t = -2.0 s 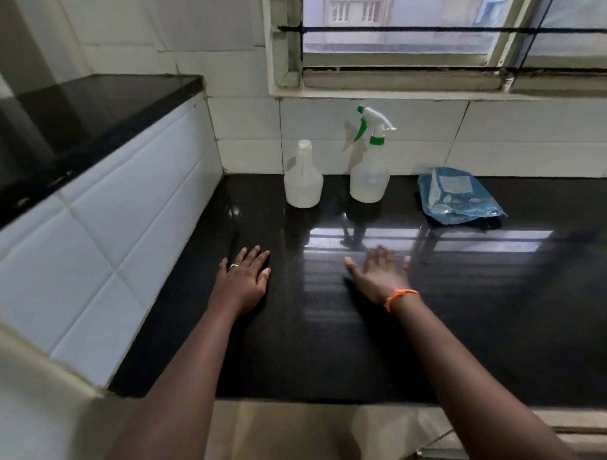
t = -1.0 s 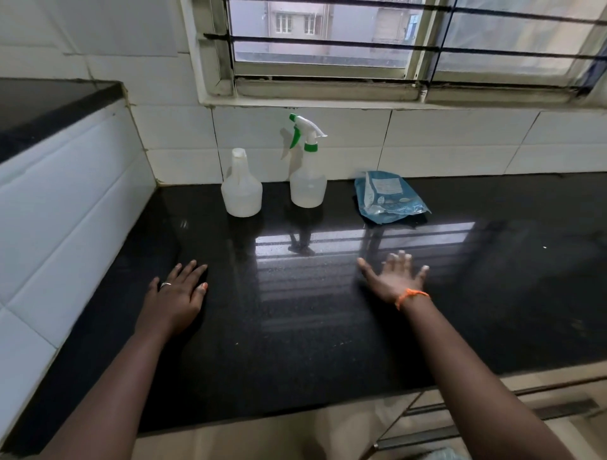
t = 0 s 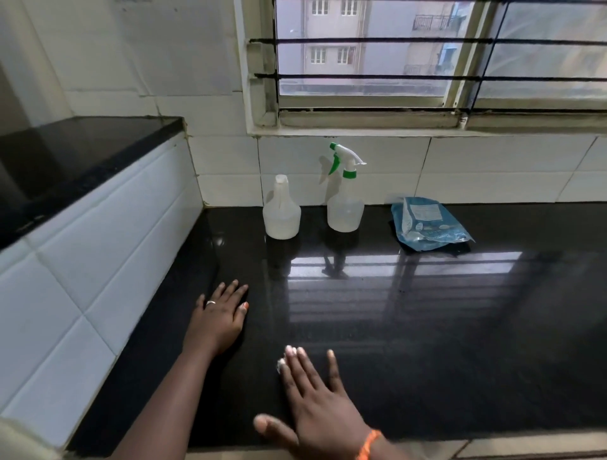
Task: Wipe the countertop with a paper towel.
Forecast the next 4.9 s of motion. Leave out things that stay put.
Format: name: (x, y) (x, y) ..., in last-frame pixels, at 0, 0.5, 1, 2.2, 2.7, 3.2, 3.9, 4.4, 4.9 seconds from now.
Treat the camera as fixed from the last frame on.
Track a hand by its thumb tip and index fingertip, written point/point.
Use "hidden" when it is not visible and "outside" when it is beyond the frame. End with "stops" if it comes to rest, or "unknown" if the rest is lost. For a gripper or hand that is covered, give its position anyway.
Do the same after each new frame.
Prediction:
small white paper towel: (283, 362) (342, 296) (381, 253) hidden (266, 252) (286, 291) (323, 364) (413, 340) (489, 319)
right hand: (255, 412)/(279, 353) (258, 277)/(265, 257) (369, 259)/(393, 251) (251, 260)/(265, 244) (251, 269)/(270, 252) (346, 274)/(361, 258) (350, 357)/(338, 346) (315, 357)/(313, 359) (494, 319)/(487, 318)

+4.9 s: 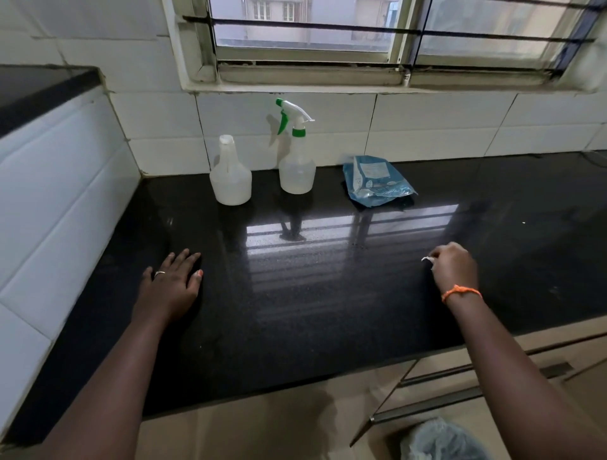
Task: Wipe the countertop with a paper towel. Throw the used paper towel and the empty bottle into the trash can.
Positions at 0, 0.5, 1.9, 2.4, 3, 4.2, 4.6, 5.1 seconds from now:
small white paper towel: (429, 259) (370, 241) outside hidden hidden hidden hidden hidden
translucent white plastic bottle without spray head: (230, 176) (230, 176) (230, 176) (230, 176) (230, 176) (230, 176) (233, 185) (260, 170)
left hand: (196, 270)/(195, 249) (197, 270)/(197, 249) (604, 388)/(604, 385) (547, 440)/(551, 413) (508, 450)/(481, 428) (241, 198)/(200, 180) (247, 194)/(208, 164) (278, 190)/(246, 153)
right hand: (433, 258)/(427, 258) (379, 236)/(377, 238) (605, 385)/(603, 375) (586, 458)/(573, 445) outside/(527, 456) (254, 188)/(255, 185) (222, 174)/(243, 143) (247, 161)/(263, 145)

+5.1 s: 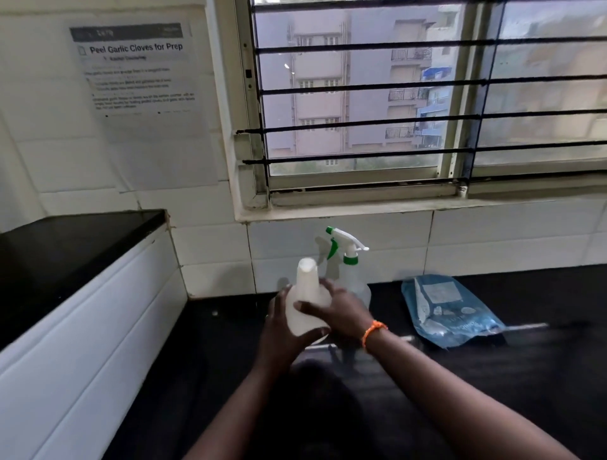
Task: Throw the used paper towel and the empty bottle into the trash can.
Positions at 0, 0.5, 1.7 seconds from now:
translucent white plastic bottle without spray head: (307, 304) (524, 385) outside
left hand: (329, 335)/(293, 288) outside outside
right hand: (294, 303)/(312, 278) outside outside

